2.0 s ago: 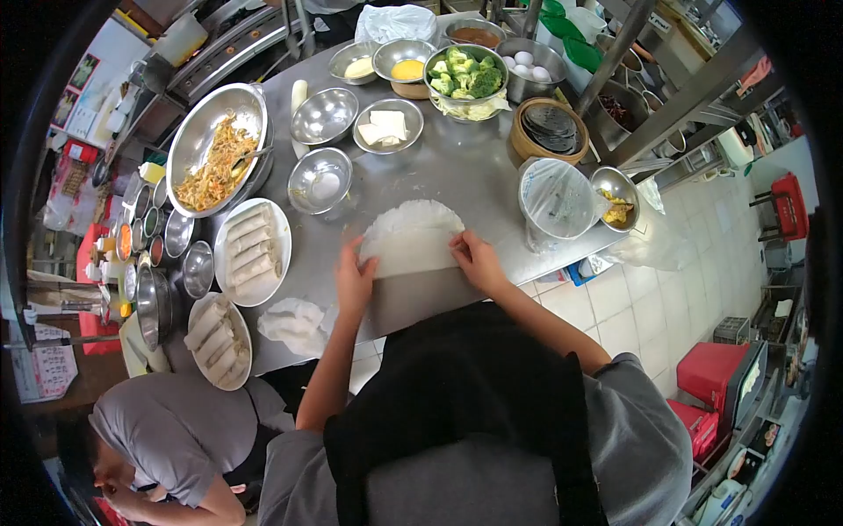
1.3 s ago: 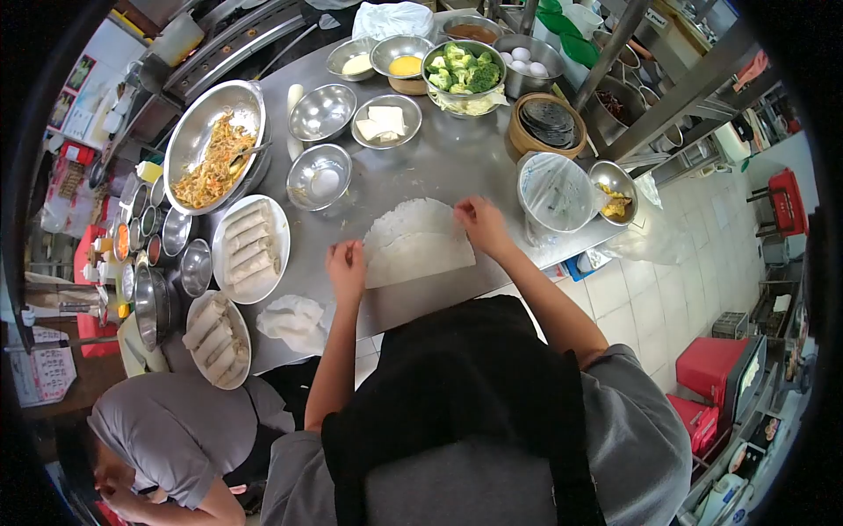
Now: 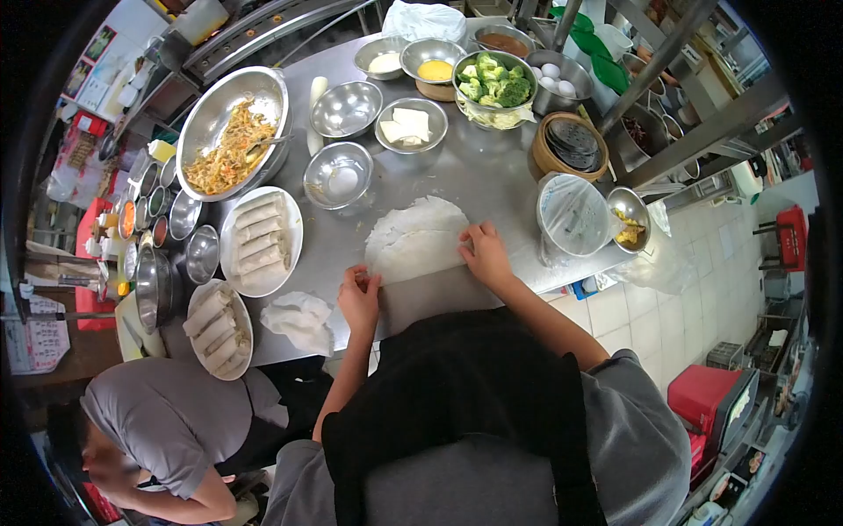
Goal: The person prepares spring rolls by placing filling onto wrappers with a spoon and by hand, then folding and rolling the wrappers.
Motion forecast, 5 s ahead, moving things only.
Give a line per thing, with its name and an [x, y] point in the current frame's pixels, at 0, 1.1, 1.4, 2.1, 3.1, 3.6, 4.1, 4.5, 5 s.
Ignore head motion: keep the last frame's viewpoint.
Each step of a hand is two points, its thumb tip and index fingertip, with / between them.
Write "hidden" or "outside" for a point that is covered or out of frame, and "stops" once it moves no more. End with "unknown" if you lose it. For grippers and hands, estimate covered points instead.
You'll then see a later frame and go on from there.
metal spoon: [263, 145] [263, 145] [263, 145] [252, 124] [248, 111] [252, 131] [247, 112] [239, 104] [244, 111]
left hand: [376, 277]/[362, 270] [374, 283]/[377, 279] [364, 278]/[365, 275] [244, 202]/[245, 205] [244, 183]/[235, 194] [246, 178]/[237, 191] [247, 181]/[238, 194] [238, 187]/[223, 198] [240, 186]/[222, 198]
right hand: [464, 248]/[466, 238] [469, 249]/[466, 250] [354, 170]/[356, 162] [262, 118]/[264, 116] [259, 118]/[263, 121] [256, 125]/[253, 129] [255, 113]/[250, 116] [250, 106]/[254, 110] [252, 117]/[257, 117]

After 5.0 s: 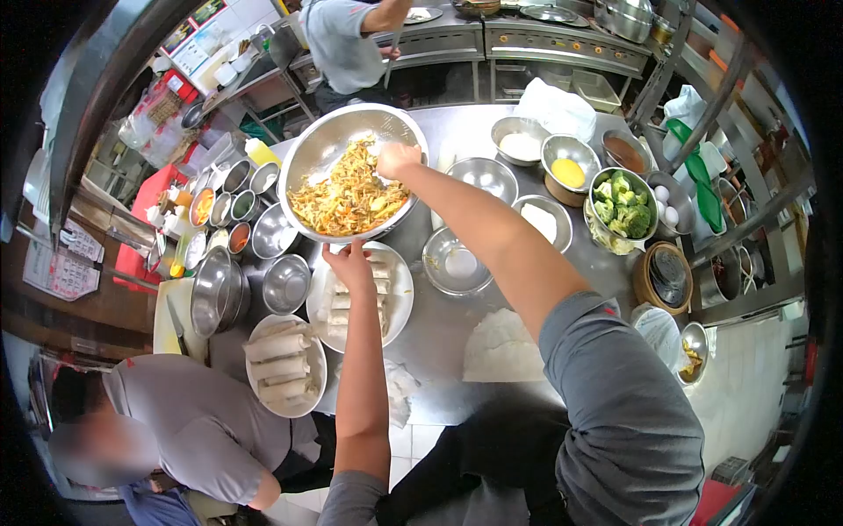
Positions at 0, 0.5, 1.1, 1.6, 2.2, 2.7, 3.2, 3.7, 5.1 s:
metal spoon: [373, 153] [374, 149] [552, 325] [538, 347] [556, 328] [384, 195] [417, 201] stops
portion of shredded vegetable filling: hidden [350, 151] [534, 334] [530, 361] [525, 356] [527, 356] [526, 355] [517, 359] [525, 360]
left hand: [357, 237]/[329, 239] [371, 256]/[339, 254] [450, 344]/[455, 331] [508, 370]/[525, 360] [513, 373]/[518, 350] [515, 372]/[515, 358] [506, 365]/[505, 356] [514, 371]/[517, 349] [512, 373]/[516, 351]
right hand: [383, 164]/[385, 164] [386, 158]/[378, 155] [577, 320]/[564, 315] [560, 356]/[556, 352] [586, 343]/[578, 336] [405, 207]/[401, 202] [509, 326]/[502, 318] [522, 368]/[519, 346] [535, 368]/[535, 348]

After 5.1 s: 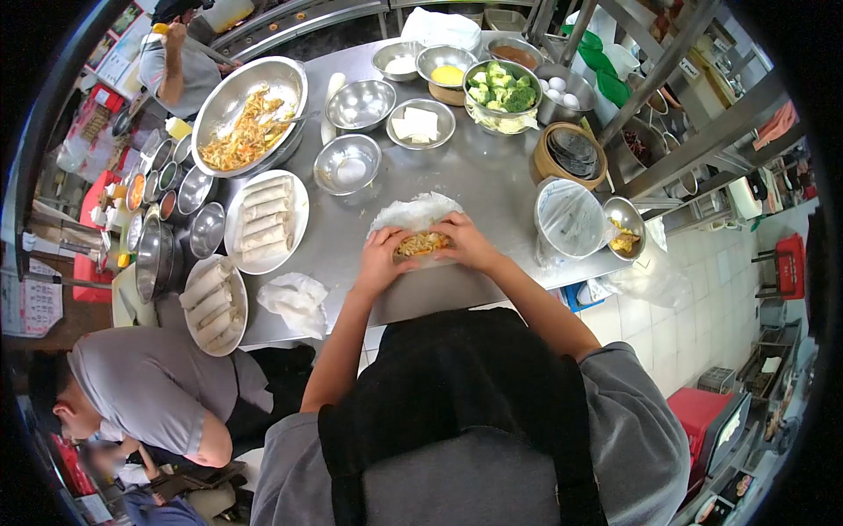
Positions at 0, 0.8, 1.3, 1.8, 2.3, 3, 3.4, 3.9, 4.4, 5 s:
left hand: [413, 258]/[410, 234] [401, 251]/[398, 242] [412, 259]/[408, 231] [408, 246]/[403, 223] [390, 245]/[402, 235] [412, 257]/[408, 245] [413, 256]/[410, 246] [391, 250]/[388, 242] [416, 260]/[410, 229] [414, 267]/[410, 234]
right hand: [437, 252]/[431, 230] [434, 238]/[431, 230] [439, 254]/[434, 232] [439, 235]/[423, 228] [453, 227]/[441, 221] [451, 233]/[448, 225] [444, 239]/[442, 227] [422, 245]/[420, 240] [444, 251]/[444, 229] [439, 250]/[440, 245]

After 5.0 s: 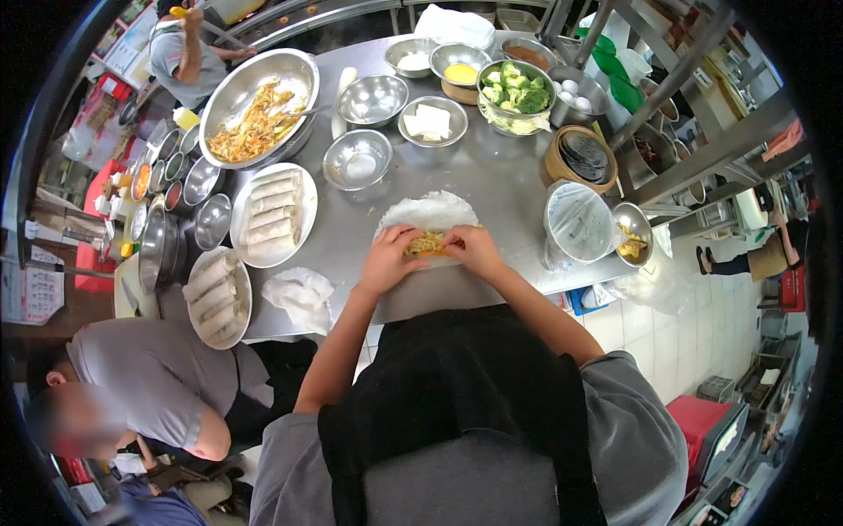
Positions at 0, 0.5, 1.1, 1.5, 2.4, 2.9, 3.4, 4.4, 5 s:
portion of shredded vegetable filling: [427, 243] [434, 242] [419, 244] [417, 242] [406, 246] hidden hidden [440, 243] [440, 243]
left hand: [423, 266]/[420, 232] [431, 256]/[431, 230] [417, 255]/[414, 228] [380, 249]/[362, 244] [394, 250]/[388, 251] [404, 246]/[397, 246] [407, 256]/[414, 240] [422, 263]/[423, 241] [422, 264]/[423, 241]
right hand: [448, 249]/[449, 244] [447, 257]/[440, 225] [438, 249]/[437, 232] [435, 245]/[434, 231] [406, 256]/[402, 244] [412, 246]/[411, 243] [422, 239]/[420, 222] [471, 246]/[484, 237] [467, 239]/[478, 225]

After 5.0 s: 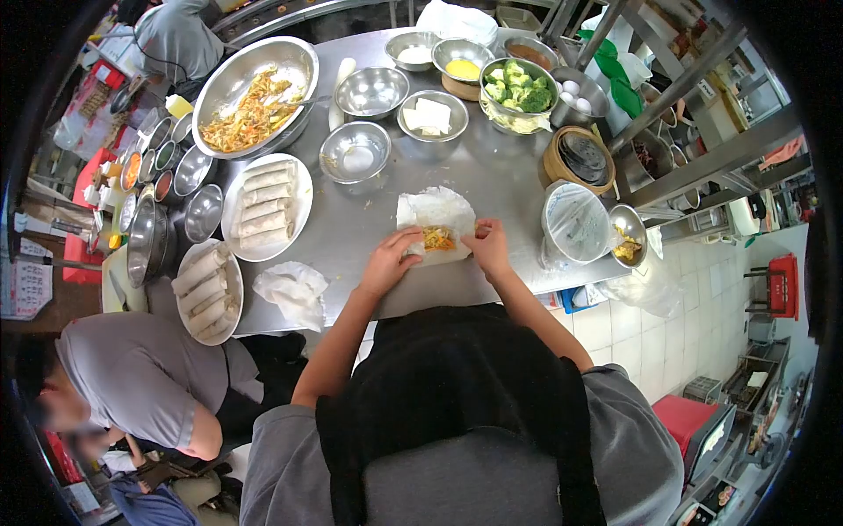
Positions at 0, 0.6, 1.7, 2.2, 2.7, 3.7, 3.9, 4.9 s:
left hand: [419, 260]/[421, 237] [426, 262]/[428, 238] [430, 261]/[428, 255] [428, 269]/[418, 246] [415, 263]/[416, 249] [414, 234]/[418, 229] [415, 237]/[425, 232] [413, 237]/[427, 233]
right hand: [464, 236]/[476, 222] [435, 240]/[438, 222] [442, 272]/[438, 255] [445, 262]/[440, 251] [445, 253]/[439, 244] [439, 233]/[437, 229] [437, 230]/[436, 226] [430, 224]/[429, 214]

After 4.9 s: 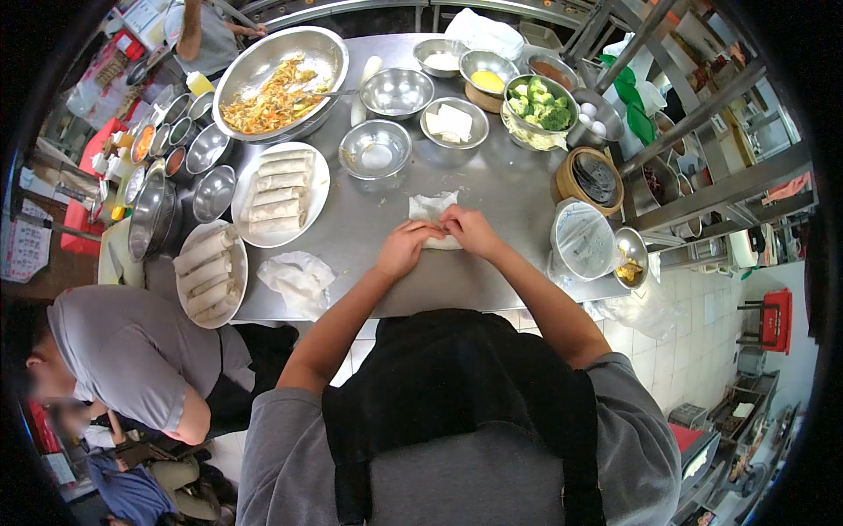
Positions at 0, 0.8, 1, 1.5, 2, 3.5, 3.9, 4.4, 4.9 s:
left hand: [426, 238]/[441, 236] [427, 230]/[424, 225] [427, 232]/[427, 230] [423, 225]/[425, 223] [425, 227]/[428, 221] [433, 243]/[439, 224] [434, 239]/[439, 223] [420, 213]/[422, 210] [432, 221]/[430, 216]
right hand: [443, 228]/[443, 218] [442, 252]/[439, 231] [443, 252]/[439, 231] [443, 252]/[439, 232] [442, 250]/[438, 224] [449, 242]/[447, 224] [444, 248]/[444, 225] stops

